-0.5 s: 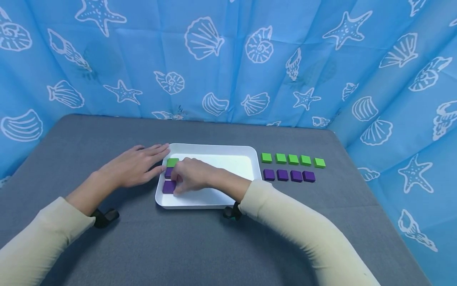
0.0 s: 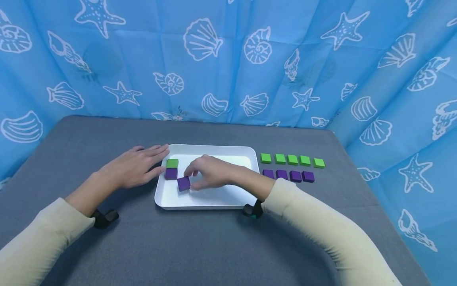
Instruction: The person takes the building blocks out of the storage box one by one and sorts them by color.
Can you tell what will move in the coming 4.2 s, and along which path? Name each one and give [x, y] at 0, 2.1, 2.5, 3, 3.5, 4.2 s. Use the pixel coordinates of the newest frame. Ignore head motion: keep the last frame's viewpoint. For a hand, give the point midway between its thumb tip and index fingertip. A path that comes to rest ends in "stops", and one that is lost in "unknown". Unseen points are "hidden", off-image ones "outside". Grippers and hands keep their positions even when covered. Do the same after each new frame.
purple square block: [184, 184] [321, 172] [322, 177] stops
right hand: [191, 184] [329, 172] [331, 178] [330, 179] [332, 179] [306, 157]

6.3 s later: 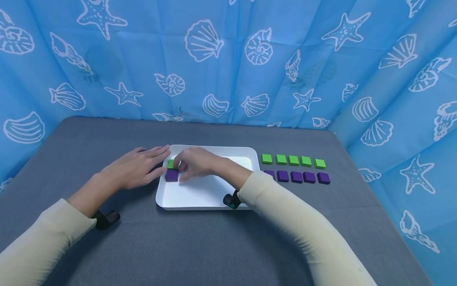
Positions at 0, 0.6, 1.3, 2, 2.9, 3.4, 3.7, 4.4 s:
purple square block: [172, 176] [172, 177] [180, 175] [229, 161] [298, 163] [327, 172] [336, 176] [336, 179]
right hand: [181, 176] [179, 177] [187, 175] [236, 162] [307, 162] [335, 171] [344, 176] [344, 180]

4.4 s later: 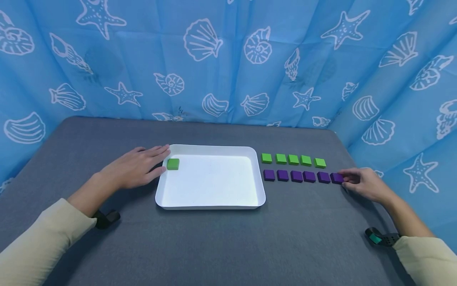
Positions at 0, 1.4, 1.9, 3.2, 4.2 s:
right hand: [345, 179] [252, 144] [215, 155] [180, 164] [184, 160]

